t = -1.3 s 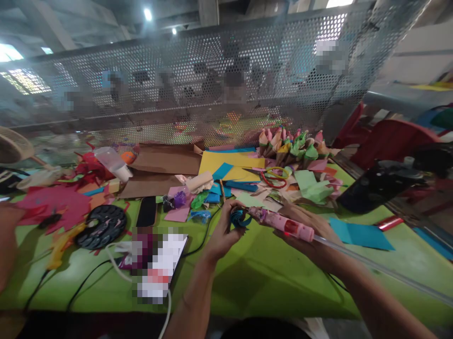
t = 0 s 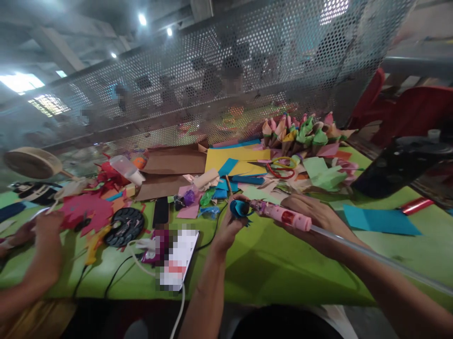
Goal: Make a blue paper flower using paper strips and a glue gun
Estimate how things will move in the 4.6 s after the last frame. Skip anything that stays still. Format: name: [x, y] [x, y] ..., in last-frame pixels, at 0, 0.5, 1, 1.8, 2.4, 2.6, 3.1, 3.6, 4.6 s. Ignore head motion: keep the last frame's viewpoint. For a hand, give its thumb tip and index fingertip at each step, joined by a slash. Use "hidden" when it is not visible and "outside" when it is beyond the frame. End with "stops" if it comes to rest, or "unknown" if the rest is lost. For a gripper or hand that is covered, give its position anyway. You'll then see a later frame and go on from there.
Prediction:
pink glue gun: [283, 216] [284, 217] [283, 216] [282, 215] [281, 215] [283, 217] [305, 203] [303, 202] [317, 211]
blue paper flower: [240, 209] [239, 209] [238, 208] [237, 207] [238, 208] [237, 208] [236, 204] [235, 203] [248, 215]
left hand: [244, 220]/[245, 202] [244, 221]/[244, 201] [242, 219]/[243, 201] [242, 218]/[244, 202] [243, 218]/[244, 201] [242, 218]/[243, 201] [241, 214]/[241, 200] [242, 212]/[239, 198] [246, 218]/[240, 200]
right hand: [280, 217]/[282, 220] [282, 218]/[284, 221] [280, 219]/[284, 221] [280, 216]/[286, 222] [280, 217]/[287, 221] [282, 218]/[288, 223] [291, 212]/[292, 215] [303, 205]/[319, 213] [246, 209]/[257, 216]

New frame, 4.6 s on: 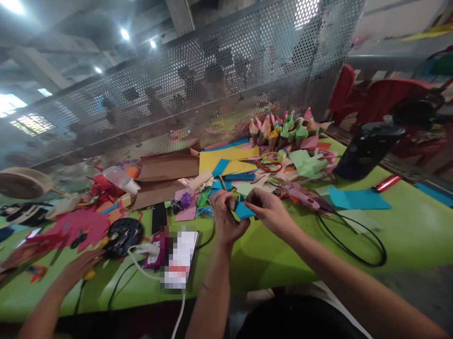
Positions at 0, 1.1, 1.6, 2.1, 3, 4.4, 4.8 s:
right hand: [239, 203]/[251, 208] [246, 205]/[251, 208] [245, 201]/[247, 201] [243, 203]/[248, 203] [251, 200]/[250, 203] stops

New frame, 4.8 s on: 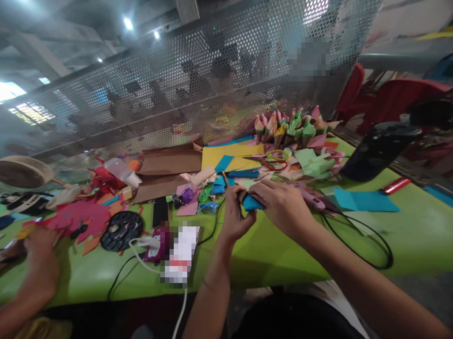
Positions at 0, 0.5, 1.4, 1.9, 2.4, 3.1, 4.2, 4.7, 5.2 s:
blue paper flower: [250, 202] [251, 201] [251, 202] [252, 203] [248, 202] [238, 194] [250, 203] stops
left hand: [252, 209]/[246, 191] [254, 209]/[246, 192] [254, 211]/[248, 193] [256, 212]/[250, 193] [254, 210]/[248, 192] [243, 204]/[245, 197] [250, 210]/[244, 192] [251, 210]/[246, 192] [254, 211]/[248, 192]
right hand: [257, 193]/[250, 198] [255, 190]/[251, 194] [251, 192]/[251, 197] [253, 192]/[248, 197] [250, 191]/[243, 194] [252, 189]/[242, 189] [251, 195]/[248, 197] stops

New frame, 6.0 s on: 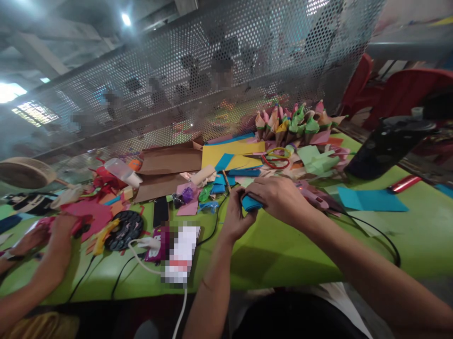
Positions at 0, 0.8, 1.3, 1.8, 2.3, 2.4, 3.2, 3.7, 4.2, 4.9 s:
blue paper flower: [250, 202] [236, 195] [235, 192] [238, 191] [241, 196] [241, 196] [245, 200] [244, 201] [243, 201] [238, 196]
left hand: [255, 210]/[247, 191] [243, 202]/[242, 193] [242, 199]/[245, 193] [247, 198]/[246, 191] [250, 203]/[245, 194] [250, 203]/[245, 194] [253, 200]/[243, 193] [251, 203]/[243, 192] [253, 201]/[242, 191] [247, 199]/[244, 193]
right hand: [254, 193]/[252, 200] [251, 193]/[241, 193] [253, 192]/[241, 189] [254, 196]/[247, 198] [257, 195]/[254, 194] [256, 194]/[257, 194] [255, 199]/[250, 193] [254, 200]/[247, 195] stops

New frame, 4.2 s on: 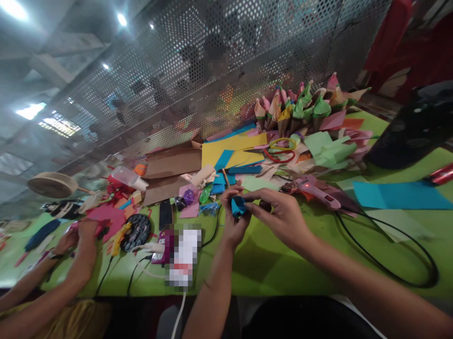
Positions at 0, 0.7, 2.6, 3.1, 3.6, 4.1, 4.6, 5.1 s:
blue paper flower: [238, 206] [235, 199] [237, 195] [238, 198] [241, 197] [243, 197] stops
left hand: [248, 205]/[238, 195] [244, 203]/[242, 194] [240, 194]/[242, 191] [241, 195]/[243, 193] [241, 196]/[244, 193] [245, 196]/[248, 194] stops
right hand: [248, 204]/[240, 202] [251, 199]/[240, 197] [253, 202]/[244, 203] [256, 203]/[247, 204] [259, 202]/[250, 202] [257, 204]/[252, 205] [255, 202]/[251, 205] [262, 200]/[253, 204]

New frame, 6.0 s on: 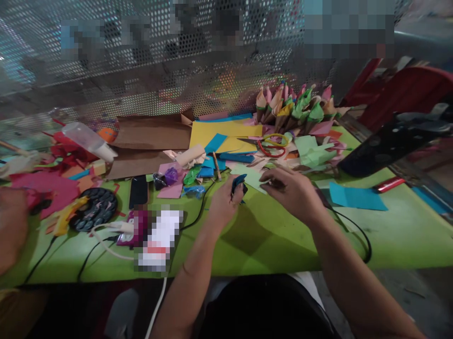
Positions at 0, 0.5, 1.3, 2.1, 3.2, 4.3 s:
pink glue gun: [297, 184] [293, 182] [305, 178] [284, 186] [275, 188] [273, 191]
right hand: [265, 185]/[261, 184] [293, 187]/[300, 185] [298, 189]/[296, 182] [278, 194]/[294, 205] [273, 195]/[287, 202] [272, 197]/[282, 202]

